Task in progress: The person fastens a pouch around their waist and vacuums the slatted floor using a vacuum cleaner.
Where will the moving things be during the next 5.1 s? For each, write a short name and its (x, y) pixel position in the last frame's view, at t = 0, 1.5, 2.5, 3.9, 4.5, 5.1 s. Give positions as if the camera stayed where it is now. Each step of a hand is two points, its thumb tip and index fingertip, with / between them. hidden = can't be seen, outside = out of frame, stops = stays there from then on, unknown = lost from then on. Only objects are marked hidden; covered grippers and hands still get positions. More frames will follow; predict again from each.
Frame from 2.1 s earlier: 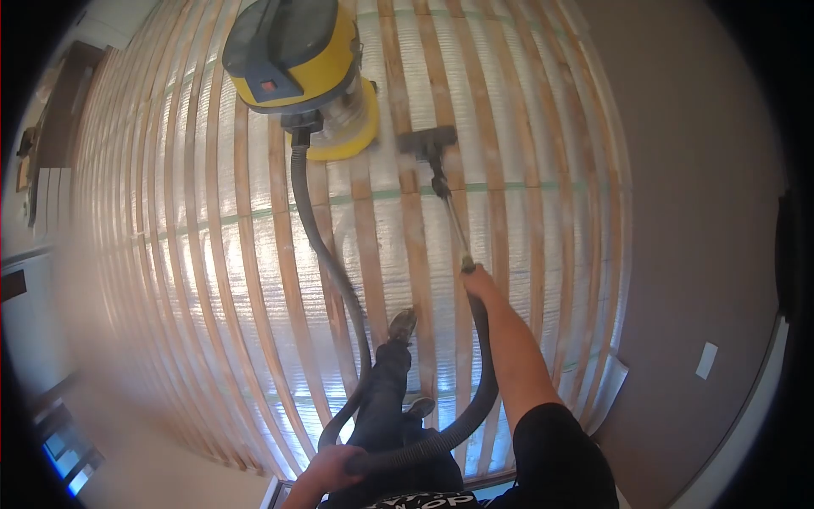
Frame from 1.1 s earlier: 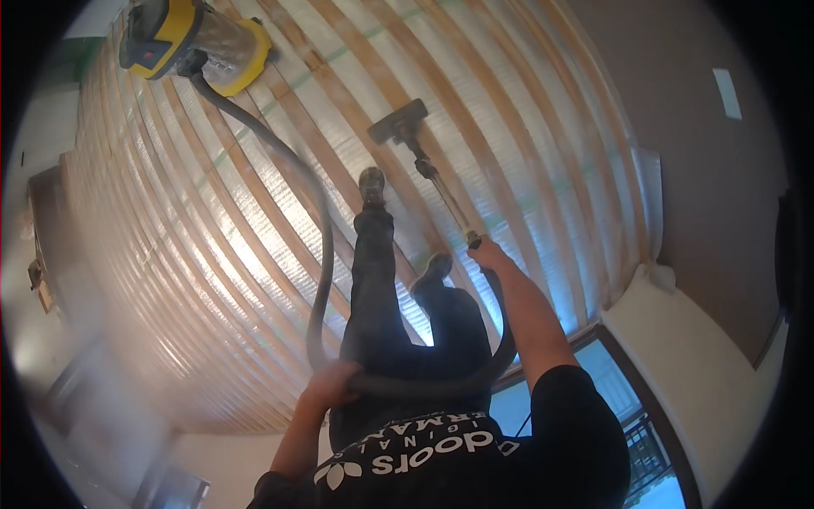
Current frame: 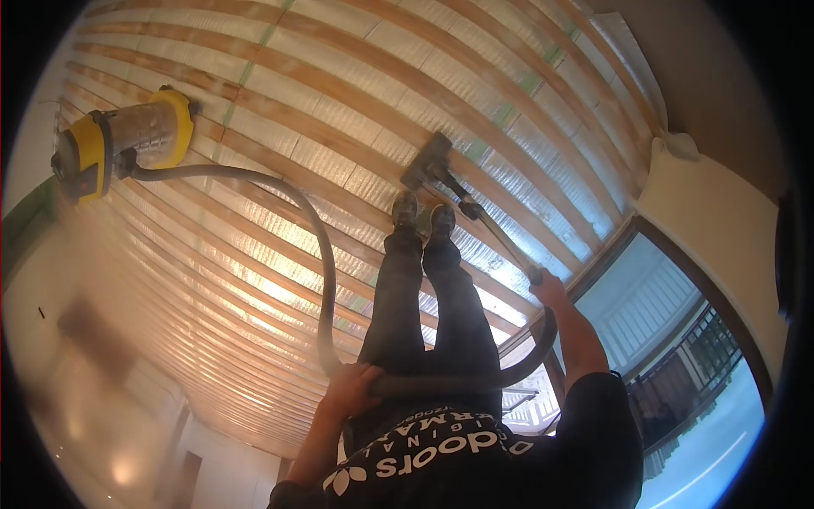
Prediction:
vacuum cleaner wand with floor head and hose: (483, 219) (596, 288) (623, 300) (594, 267) (506, 220) (527, 275)
left hand: (377, 398)/(380, 374) (520, 398)/(524, 377) (539, 348)/(546, 334) (604, 174)/(601, 176) (566, 144)/(564, 152) (541, 205)/(534, 204)
right hand: (529, 287)/(539, 273) (589, 333)/(593, 326) (593, 314)/(584, 316) (578, 260)/(566, 259) (460, 195)/(444, 196) (502, 265)/(487, 264)

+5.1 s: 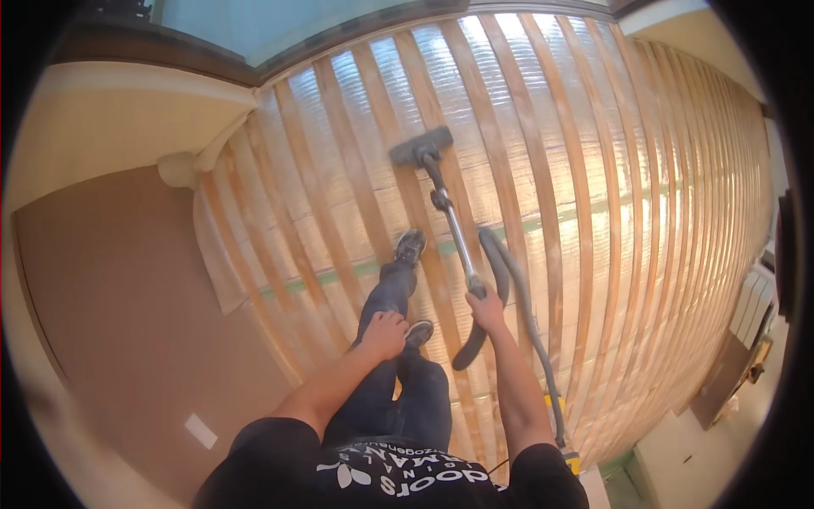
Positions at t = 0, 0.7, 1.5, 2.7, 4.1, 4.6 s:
vacuum cleaner wand with floor head and hose: (449, 216) (401, 73) (482, 266) (468, 141) (519, 243) (517, 318)
left hand: (402, 336)/(406, 329) (399, 305)/(400, 305) (419, 348)/(419, 346) (409, 319)/(411, 319) (425, 343)/(423, 342) (427, 351)/(425, 350)
right hand: (467, 294)/(479, 283) (418, 110)/(424, 117) (496, 338)/(504, 336) (490, 215)/(496, 205) (528, 316)/(537, 309) (515, 387)/(524, 383)

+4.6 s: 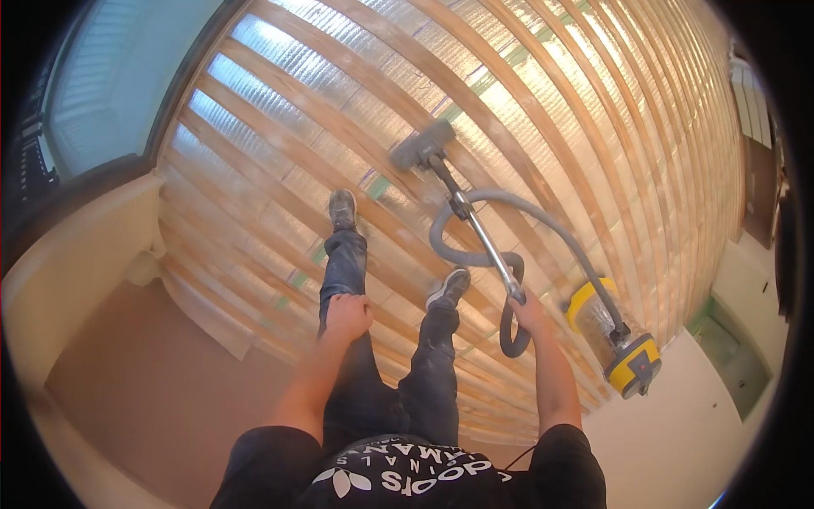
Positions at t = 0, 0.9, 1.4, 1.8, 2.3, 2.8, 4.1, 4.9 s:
vacuum cleaner wand with floor head and hose: (471, 219) (197, 112) (225, 134) (278, 181) (388, 267) (412, 309) (217, 226) (350, 310)
left hand: (367, 308)/(366, 308) (307, 285)/(312, 288) (304, 296)/(310, 296) (344, 328)/(349, 326) (343, 380)/(343, 374) (326, 384)/(329, 382) (280, 374)/(284, 373) (332, 388)/(334, 387)
right hand: (510, 301)/(523, 290) (229, 127)/(246, 125) (263, 174)/(278, 163) (330, 231)/(339, 215) (435, 327)/(446, 317) (447, 380)/(461, 373) (251, 267)/(265, 262) (387, 368)/(401, 359)

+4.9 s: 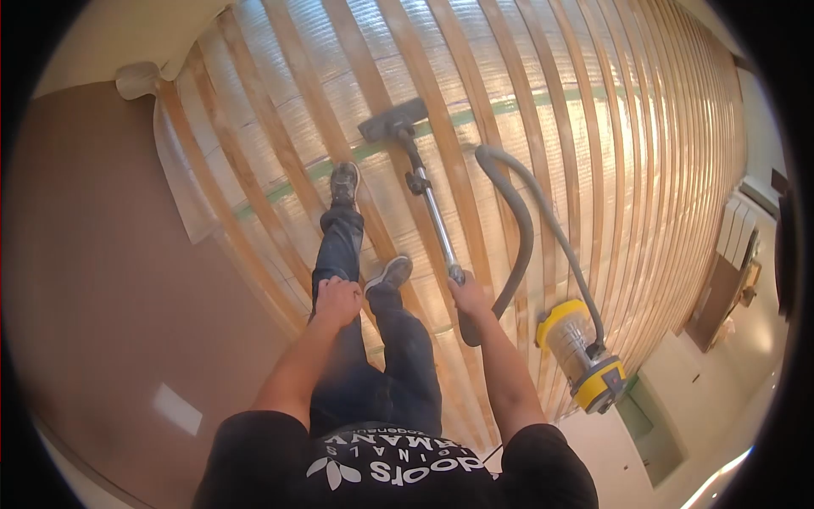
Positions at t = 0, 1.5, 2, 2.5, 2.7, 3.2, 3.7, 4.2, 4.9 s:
vacuum cleaner wand with floor head and hose: (427, 199) outside (289, 23) outside outside (315, 66) (371, 169) (405, 253) (397, 254)
left hand: (356, 294)/(356, 295) (298, 218)/(304, 222) (297, 219)/(302, 223) (305, 225)/(310, 229) (307, 228)/(313, 232) (324, 255)/(330, 258) (359, 318)/(362, 315) (339, 347)/(340, 345) (318, 326)/(320, 328)
right hand: (448, 281)/(459, 278) (307, 0)/(324, 5) (311, 66)/(326, 74) (293, 4)/(305, 10) (298, 17)/(312, 21) (345, 126)/(358, 129) (405, 238)/(412, 237) (427, 328)/(434, 323) (415, 331)/(430, 317)

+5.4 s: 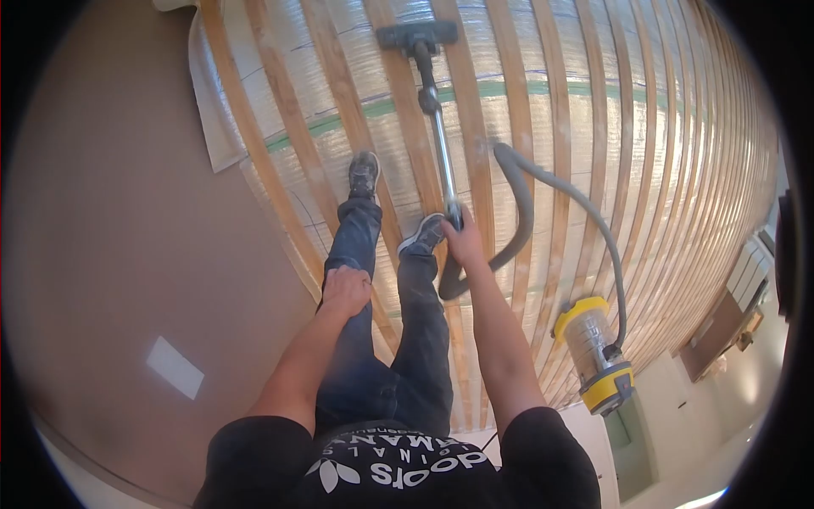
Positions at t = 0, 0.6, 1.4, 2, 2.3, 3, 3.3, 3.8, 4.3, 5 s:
vacuum cleaner wand with floor head and hose: (436, 125) (458, 235) outside outside outside (378, 137) (411, 226) (382, 257) (293, 151) (221, 2)
left hand: (365, 282)/(366, 284) (359, 275)/(360, 282) (328, 246)/(333, 251) (316, 246)/(321, 249) (316, 247)/(320, 251) (352, 292)/(355, 294) (349, 321)/(353, 319) (331, 319)/(334, 321) (301, 301)/(306, 304) (280, 282)/(285, 283)
right hand: (443, 224)/(461, 204) (478, 322)/(492, 303) (357, 16)/(379, 15) outside outside (403, 231)/(421, 204) (436, 312)/(451, 285) (409, 339)/(421, 319) (309, 232)/(332, 212) (237, 13)/(248, 14)

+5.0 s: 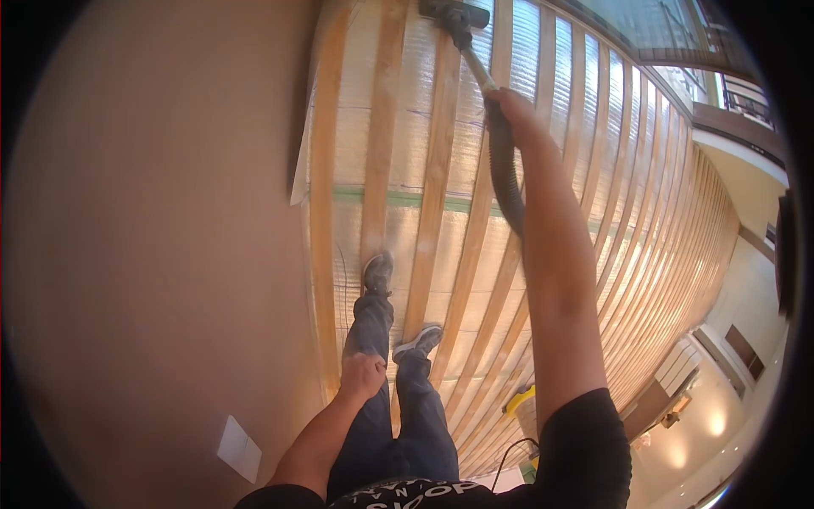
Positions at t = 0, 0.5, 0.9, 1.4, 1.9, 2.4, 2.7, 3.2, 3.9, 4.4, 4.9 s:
vacuum cleaner wand with floor head and hose: (472, 59) (461, 37) (464, 103) (452, 274) (439, 364) (424, 352) (415, 286) (423, 153) (402, 56) (413, 148) (418, 322)
left hand: (378, 363)/(380, 364) (375, 353)/(377, 355) (378, 362)/(378, 365) (386, 389)/(387, 389) (387, 419)/(388, 417) (378, 412)/(377, 412) (374, 403)/(374, 404) (365, 388)/(367, 391) (360, 380)/(362, 383) (373, 389)/(373, 393) (398, 398)/(395, 398)
right hand: (487, 92)/(486, 97) (474, 65)/(474, 73) (479, 162)/(483, 152) (458, 348)/(468, 329) (445, 420)/(453, 405) (435, 415)/(441, 399) (416, 359)/(425, 340) (432, 209)/(441, 190) (402, 89)/(410, 81) (411, 219)/(427, 196) (418, 388)/(431, 363)

